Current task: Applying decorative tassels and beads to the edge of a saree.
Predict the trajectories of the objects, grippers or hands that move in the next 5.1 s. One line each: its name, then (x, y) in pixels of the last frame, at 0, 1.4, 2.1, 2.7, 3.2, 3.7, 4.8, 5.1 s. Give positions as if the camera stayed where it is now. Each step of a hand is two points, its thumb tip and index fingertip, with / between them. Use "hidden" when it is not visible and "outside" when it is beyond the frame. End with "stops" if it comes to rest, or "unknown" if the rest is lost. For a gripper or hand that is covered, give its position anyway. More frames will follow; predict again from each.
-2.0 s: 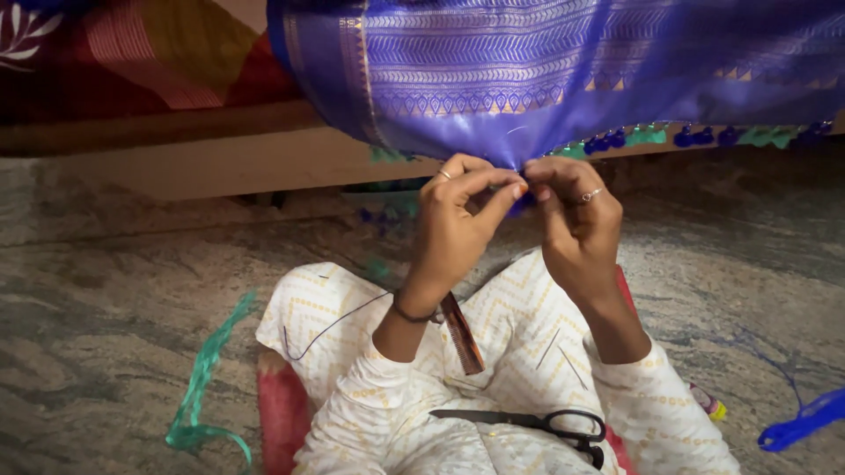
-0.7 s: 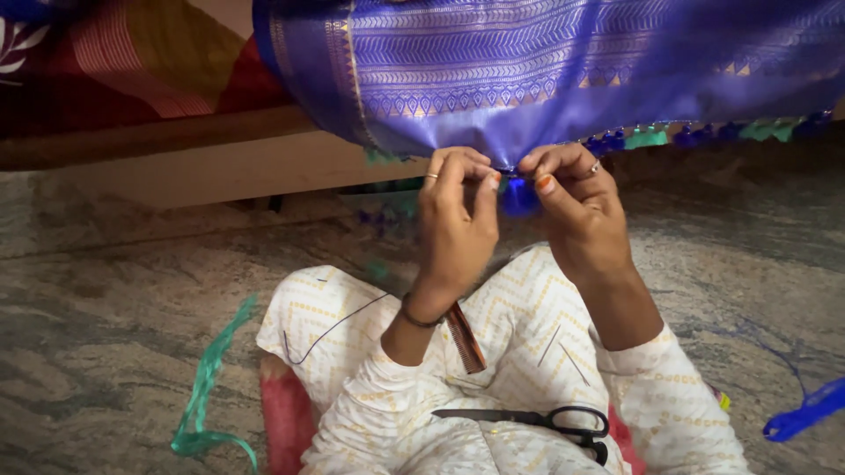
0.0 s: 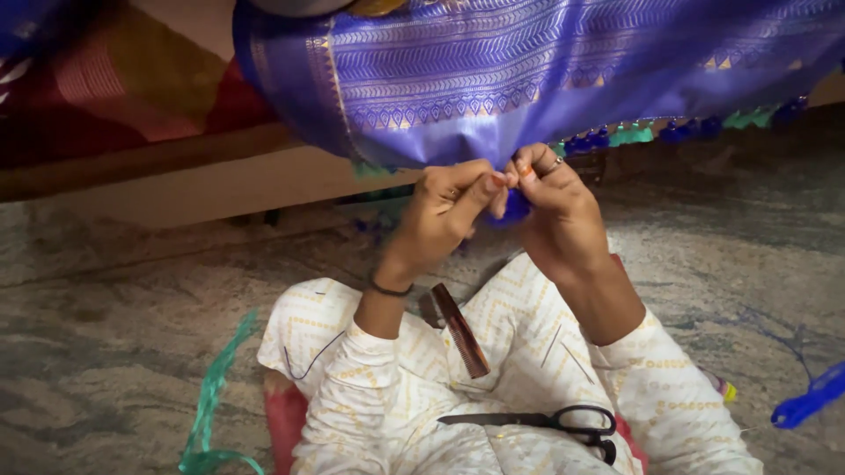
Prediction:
black-handled scissors: (536, 420) (536, 420) (552, 406) (566, 265) (563, 258) (592, 259) (610, 204) (593, 195)
purple saree with tassels: (522, 77) (500, 83) (447, 99) (453, 93) (457, 96) (460, 64) (466, 91) (467, 88)
left hand: (496, 175)/(497, 203) (499, 200)/(500, 199) (486, 155)/(489, 159) (480, 164)/(480, 169) (484, 168)/(484, 174) (476, 132)/(484, 130) (487, 184)/(502, 181) (486, 185)/(501, 189)
right hand: (527, 170)/(524, 170) (512, 228)/(516, 221) (606, 431)/(591, 415) (613, 326)/(605, 339) (584, 319)/(598, 330) (613, 320)/(627, 332) (650, 280)/(680, 247) (636, 265)/(657, 212)

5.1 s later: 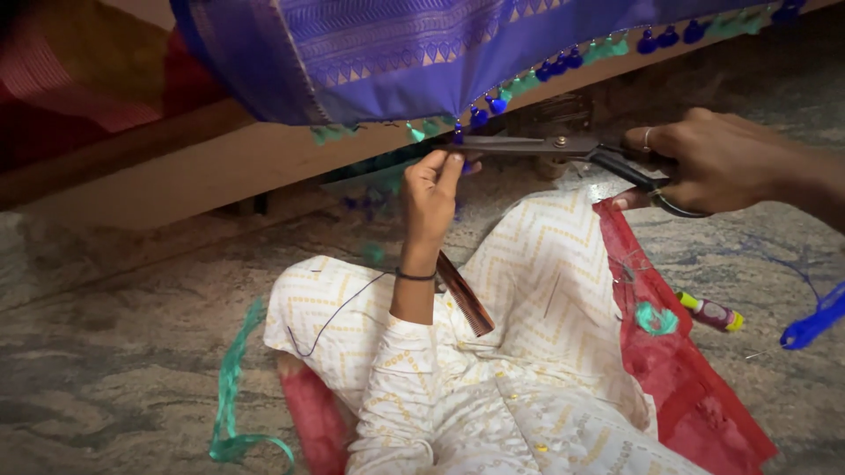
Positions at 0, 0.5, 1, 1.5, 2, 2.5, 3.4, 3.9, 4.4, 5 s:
black-handled scissors: (568, 145) (568, 144) (585, 282) (530, 364) (523, 361) (543, 361) (529, 359) (529, 359) (554, 354) (542, 219)
purple saree with tassels: (422, 53) (420, 51) (404, 40) (394, 58) (373, 63) (404, 25) (379, 71) (382, 66) (382, 68) (370, 59)
left hand: (459, 152)/(475, 154) (459, 146)/(469, 149) (401, 150)/(399, 148) (434, 120)/(434, 114) (452, 113)/(446, 109) (417, 101)/(415, 89) (427, 131)/(431, 128) (445, 124)/(446, 122) (443, 119)/(444, 117) (430, 119)/(437, 116)
right hand: (622, 211)/(639, 153) (623, 205)/(645, 179) (611, 314)/(614, 309) (578, 394)/(561, 374) (585, 383)/(563, 373) (589, 355)/(588, 340) (742, 339)/(747, 339) (565, 313)/(560, 294) (606, 377)/(586, 361) (586, 292)/(591, 302)

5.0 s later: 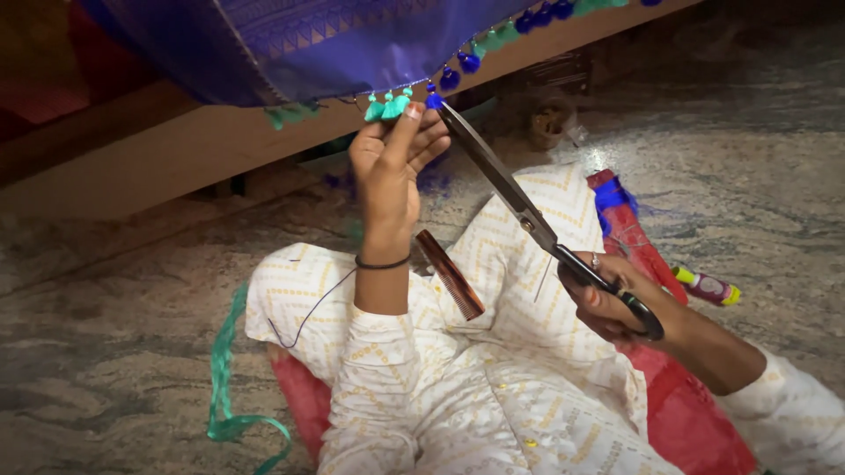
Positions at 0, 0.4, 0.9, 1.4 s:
black-handled scissors: (533, 224) (523, 214) (525, 208) (567, 340)
purple saree with tassels: (343, 45) (344, 44) (344, 48) (322, 42)
left hand: (410, 111)/(419, 106) (414, 113)/(420, 106) (419, 114)/(423, 107) (417, 94)/(399, 69)
right hand: (586, 294)/(592, 301) (571, 277)/(588, 300) (558, 272)/(575, 282) (568, 370)/(583, 354)

